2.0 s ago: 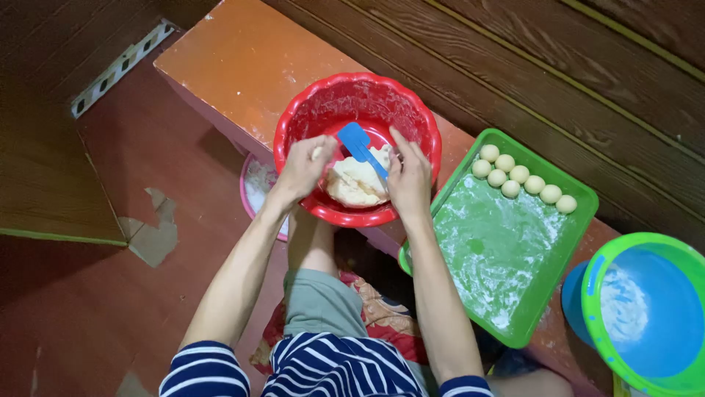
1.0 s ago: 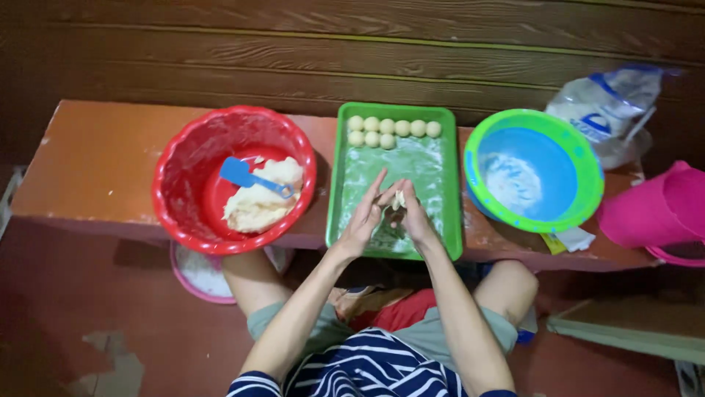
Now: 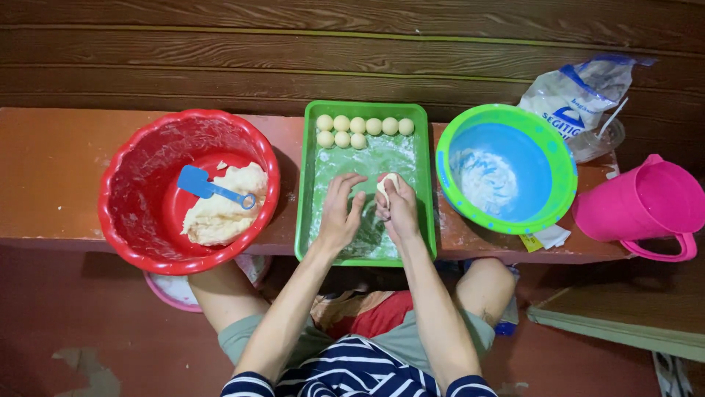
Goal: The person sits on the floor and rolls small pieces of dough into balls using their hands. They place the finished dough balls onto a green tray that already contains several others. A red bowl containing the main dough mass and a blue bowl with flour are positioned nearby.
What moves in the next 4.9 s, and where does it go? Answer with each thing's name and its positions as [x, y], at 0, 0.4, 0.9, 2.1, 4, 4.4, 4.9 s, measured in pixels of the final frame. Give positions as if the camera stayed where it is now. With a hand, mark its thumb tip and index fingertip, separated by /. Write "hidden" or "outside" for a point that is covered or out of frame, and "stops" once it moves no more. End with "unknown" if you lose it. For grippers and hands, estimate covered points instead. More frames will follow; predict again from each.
small piece of pale dough: [388, 185] [379, 183] [386, 191] hidden [360, 205] [401, 225] [380, 237]
left hand: [363, 191]/[367, 179] [356, 190]/[359, 177] [359, 192]/[363, 179] [371, 203]/[385, 191] [359, 180]/[351, 163] [398, 207]/[399, 171] [345, 199]/[350, 154]
right hand: [387, 178]/[378, 177] [382, 180]/[373, 175] [398, 173]/[381, 190] [381, 203]/[382, 178] [578, 332]/[576, 334] [416, 184]/[422, 149] [381, 220]/[392, 174]

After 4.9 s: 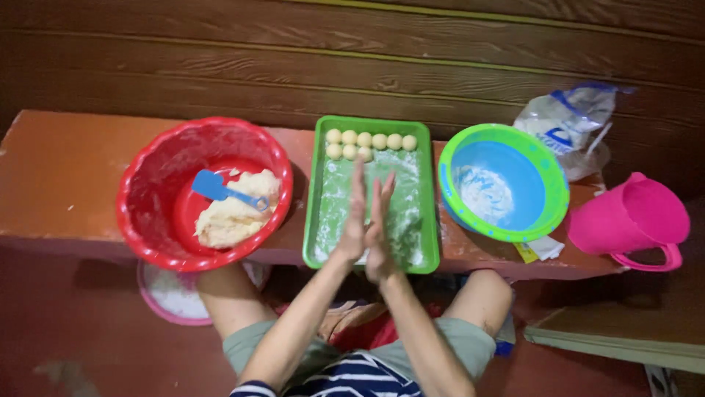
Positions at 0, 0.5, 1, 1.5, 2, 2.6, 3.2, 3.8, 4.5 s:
small piece of pale dough: [385, 235] [363, 245] [366, 234] [355, 228] [362, 219] [348, 246] [349, 246] [369, 231] hidden
left hand: [354, 196]/[358, 158] [339, 187]/[352, 144] [339, 188]/[349, 155] [336, 195]/[355, 162] [348, 199]/[364, 159] [333, 215]/[345, 169] [327, 238]/[352, 182] [366, 235]/[370, 190] [391, 308]/[384, 223]
right hand: [387, 216]/[396, 177] [382, 249]/[385, 198] [388, 237]/[384, 195] [362, 251]/[367, 195] [375, 229]/[371, 183] [346, 287]/[354, 225] [371, 250]/[355, 199] [372, 241]/[373, 188] [403, 207]/[384, 163]

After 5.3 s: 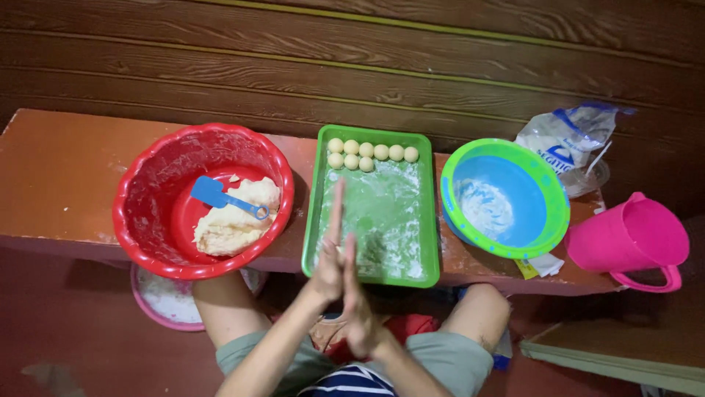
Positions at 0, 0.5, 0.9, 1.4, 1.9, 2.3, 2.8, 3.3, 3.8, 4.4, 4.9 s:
small piece of pale dough: hidden [346, 251] [402, 263] [417, 251] [384, 255] [354, 265] [350, 242] [374, 233] [356, 231] [371, 229] [363, 227]
left hand: [337, 240]/[338, 188] [336, 259]/[340, 189] [427, 371]/[418, 279] [416, 335]/[433, 238] [375, 288]/[378, 228] [332, 260]/[369, 192] [365, 239]/[361, 187] [375, 238]/[369, 225] [367, 225]/[379, 239] [373, 223]/[386, 234] [372, 215]/[386, 222]
right hand: [354, 296]/[350, 252] [370, 313]/[360, 249] [422, 234]/[372, 189] [436, 227]/[406, 181] [399, 256]/[375, 207] [360, 297]/[357, 242] [381, 283]/[366, 230] [377, 246]/[377, 218] [361, 254]/[353, 234] [371, 236]/[358, 259] [374, 240]/[365, 265]

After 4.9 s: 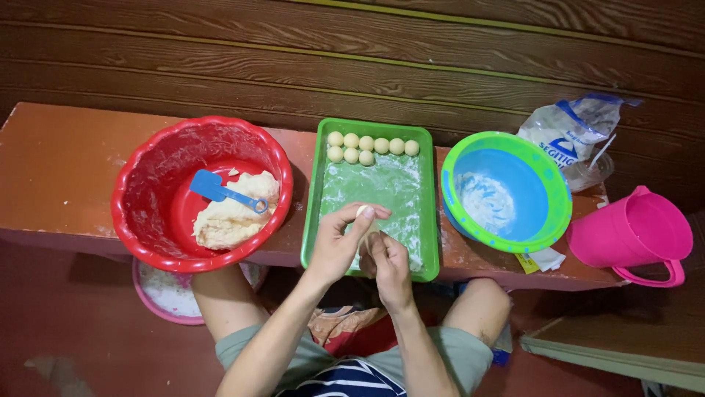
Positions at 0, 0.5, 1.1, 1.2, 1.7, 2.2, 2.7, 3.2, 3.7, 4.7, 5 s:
small piece of pale dough: [365, 221] [364, 223] [361, 229] [362, 231] [348, 228] [363, 218] [362, 224] [365, 222] [355, 233] [349, 230] [341, 223]
left hand: [373, 209]/[388, 216] [364, 203]/[383, 204] [365, 199]/[388, 202] [363, 198]/[387, 202] [320, 169]/[348, 169] [336, 192]/[380, 193] [363, 212]/[381, 225] [368, 208]/[385, 216] [339, 195]/[361, 205] [355, 228]/[365, 216] [345, 223]/[351, 217]
right hand: [375, 234]/[366, 259] [364, 236]/[358, 246] [357, 248]/[352, 241] [358, 249]/[350, 252] [358, 266]/[367, 245] [372, 239]/[370, 221] [362, 236]/[359, 222] [362, 224]/[349, 237] [357, 248]/[365, 219] [389, 226]/[388, 215] [377, 236]/[371, 229]

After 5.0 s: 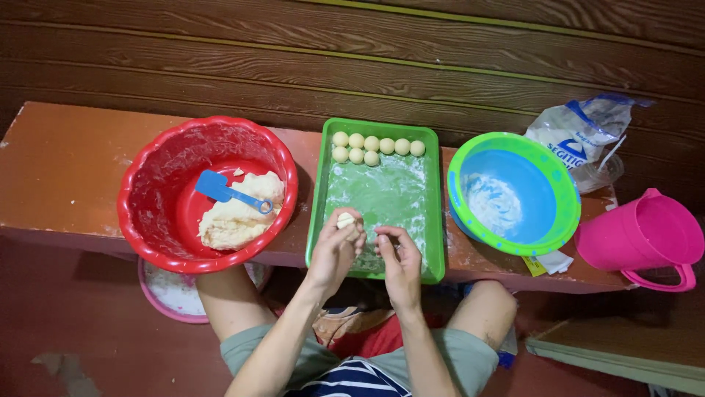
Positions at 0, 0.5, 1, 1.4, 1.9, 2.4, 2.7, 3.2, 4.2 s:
small piece of pale dough: [346, 223] [358, 227] [360, 246] hidden hidden hidden [382, 259] [385, 261] [370, 263]
left hand: [350, 222]/[356, 217] [348, 210]/[364, 220] [360, 226]/[367, 208] [364, 231]/[363, 198] [369, 218]/[369, 184] [366, 226]/[367, 185] [369, 246]/[369, 199] [370, 251]/[385, 197] [362, 270]/[370, 209]
right hand: [382, 237]/[376, 229] [381, 236]/[379, 225] [394, 237]/[390, 222] [371, 263]/[372, 205] [381, 265]/[387, 208] [394, 259]/[396, 204] [395, 239]/[403, 185] [390, 287]/[392, 218] [394, 233]/[389, 179]

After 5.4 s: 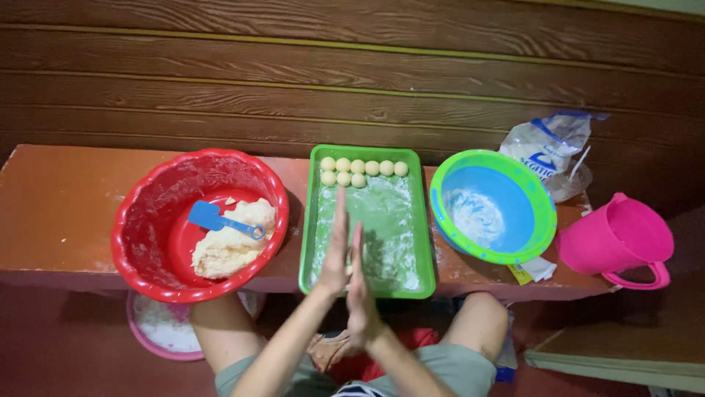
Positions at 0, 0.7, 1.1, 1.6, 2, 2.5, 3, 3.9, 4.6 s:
small piece of pale dough: [348, 270] [381, 271] [349, 272] [359, 278] [371, 281] [371, 253] [372, 230] [368, 212] [365, 208]
left hand: [341, 239]/[343, 194] [375, 301]/[380, 230] [325, 252]/[359, 210] [341, 261]/[358, 206] [359, 236]/[366, 197] [393, 217]/[392, 166] [375, 233]/[386, 223] [352, 194]/[379, 208] [370, 193]/[379, 192]
right hand: [373, 269]/[374, 214] [404, 236]/[397, 192] [375, 286]/[365, 233] [370, 299]/[345, 254] [388, 257]/[377, 215] [401, 211]/[398, 172] [398, 195]/[393, 175] [364, 225]/[349, 238] [364, 219]/[354, 228]

